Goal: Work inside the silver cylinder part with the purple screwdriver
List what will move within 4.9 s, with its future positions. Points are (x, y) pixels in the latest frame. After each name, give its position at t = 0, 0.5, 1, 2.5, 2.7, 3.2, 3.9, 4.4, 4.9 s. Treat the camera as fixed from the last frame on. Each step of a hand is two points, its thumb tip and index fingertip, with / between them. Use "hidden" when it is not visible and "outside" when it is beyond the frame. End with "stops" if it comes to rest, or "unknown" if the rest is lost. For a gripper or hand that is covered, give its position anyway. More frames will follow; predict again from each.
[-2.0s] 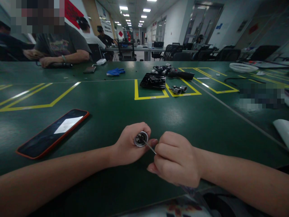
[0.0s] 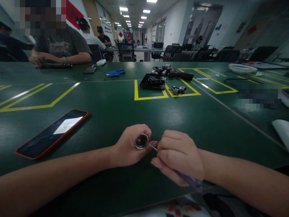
purple-handled screwdriver: (172, 165) (174, 141) (176, 142) (165, 119) (163, 122) (164, 122) (171, 120) (166, 139) (167, 138)
right hand: (155, 162)/(164, 169) (160, 134)/(166, 147) (161, 136)/(169, 148) (151, 119)/(157, 132) (151, 121)/(156, 134) (155, 118)/(157, 128) (163, 117)/(163, 127) (153, 141)/(154, 149) (154, 141)/(155, 149)

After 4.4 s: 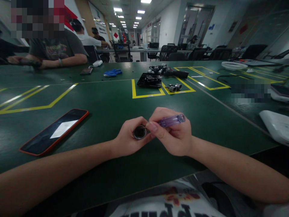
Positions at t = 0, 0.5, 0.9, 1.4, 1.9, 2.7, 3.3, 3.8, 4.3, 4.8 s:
silver cylinder part: (140, 132) (140, 132) (139, 133) (139, 131) (139, 139) (142, 141) stops
purple-handled screwdriver: (160, 124) (161, 123) (156, 111) (158, 111) (144, 110) (154, 114) (153, 115) (162, 112) (167, 114) (154, 116)
left hand: (154, 135)/(148, 133) (156, 135)/(149, 133) (153, 134)/(145, 134) (153, 133)/(147, 133) (159, 142)/(156, 138) (160, 145)/(150, 145) (160, 145)/(150, 146) (159, 144)/(148, 145) (159, 143)/(148, 144) (159, 144)/(150, 142)
right hand: (150, 126)/(150, 133) (150, 126)/(151, 133) (148, 109)/(151, 120) (147, 111)/(149, 121) (122, 116)/(141, 128) (134, 122)/(148, 135) (135, 122)/(150, 135) (151, 112)/(156, 123) (157, 114)/(158, 123) (136, 121)/(147, 136)

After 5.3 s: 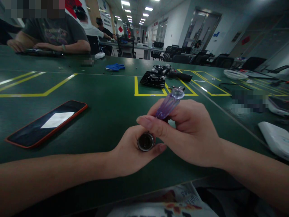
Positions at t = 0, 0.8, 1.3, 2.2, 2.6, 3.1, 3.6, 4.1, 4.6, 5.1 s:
purple-handled screwdriver: (161, 115) (158, 115) (159, 115) (172, 112) (179, 131) (167, 141) (174, 132) (183, 129) (178, 139) (185, 137)
left hand: (163, 147)/(154, 144) (165, 144)/(166, 140) (164, 144)/(156, 148) (162, 148)/(154, 147) (162, 147)/(156, 145) unknown
right hand: (139, 121)/(151, 133) (135, 122)/(152, 136) (135, 122)/(151, 135) (145, 124)/(163, 143) (160, 137)/(164, 150) (153, 147)/(154, 156) (159, 139)/(160, 151) (167, 131)/(171, 145) (160, 144)/(160, 151) (167, 142)/(166, 149)

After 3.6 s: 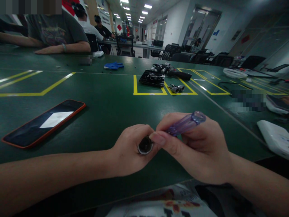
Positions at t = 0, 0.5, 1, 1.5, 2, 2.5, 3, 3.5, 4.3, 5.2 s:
silver cylinder part: (145, 145) (145, 145) (145, 144) (144, 142) (143, 143) (142, 141) (140, 139) (142, 140) (143, 141) (143, 142)
purple-handled screwdriver: (172, 131) (181, 128) (176, 138) (183, 137) (186, 134) (168, 137) (166, 132) (173, 127) (173, 132) (181, 143)
right hand: (157, 139)/(158, 151) (165, 131)/(169, 144) (157, 143)/(158, 150) (165, 142)/(163, 149) (169, 138)/(168, 148) (151, 146)/(156, 155) (147, 139)/(154, 149) (156, 133)/(157, 146) (153, 137)/(159, 150) (164, 148)/(166, 156)

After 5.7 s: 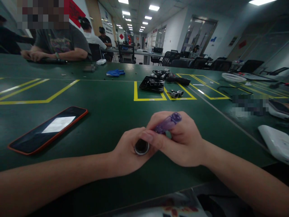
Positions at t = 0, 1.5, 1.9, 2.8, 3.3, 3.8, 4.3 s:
silver cylinder part: (142, 146) (140, 140) stops
purple-handled screwdriver: (158, 130) (160, 113) (160, 112) (164, 115) (158, 148) (171, 156) (174, 149)
left hand: (156, 146)/(153, 145) (153, 139)/(146, 141) (154, 140)/(145, 141) (154, 140)/(147, 142) (152, 144)/(146, 142) (153, 139)/(145, 142) (154, 140)/(146, 141)
right hand: (142, 137)/(151, 147) (151, 114)/(154, 122) (153, 109)/(155, 120) (155, 116)/(157, 125) (147, 152)/(148, 157) (161, 163)/(156, 164) (164, 153)/(157, 154)

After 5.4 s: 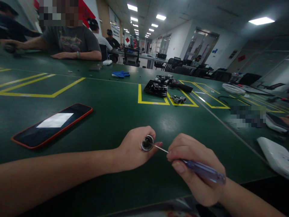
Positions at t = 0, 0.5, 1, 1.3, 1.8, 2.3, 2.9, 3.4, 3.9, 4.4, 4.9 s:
purple-handled screwdriver: (185, 162) (184, 159) (182, 141) (183, 142) (183, 144) (182, 156) (182, 154) (177, 164) (182, 135) (180, 134) (182, 149)
right hand: (177, 165)/(166, 164) (175, 166)/(167, 166) (172, 141)/(170, 146) (174, 144)/(171, 149) (174, 147)/(170, 150) (172, 160)/(168, 160) (174, 159)/(170, 161) (170, 168)/(164, 170) (173, 135)/(172, 140) (172, 133)/(171, 138) (174, 151)/(172, 150)

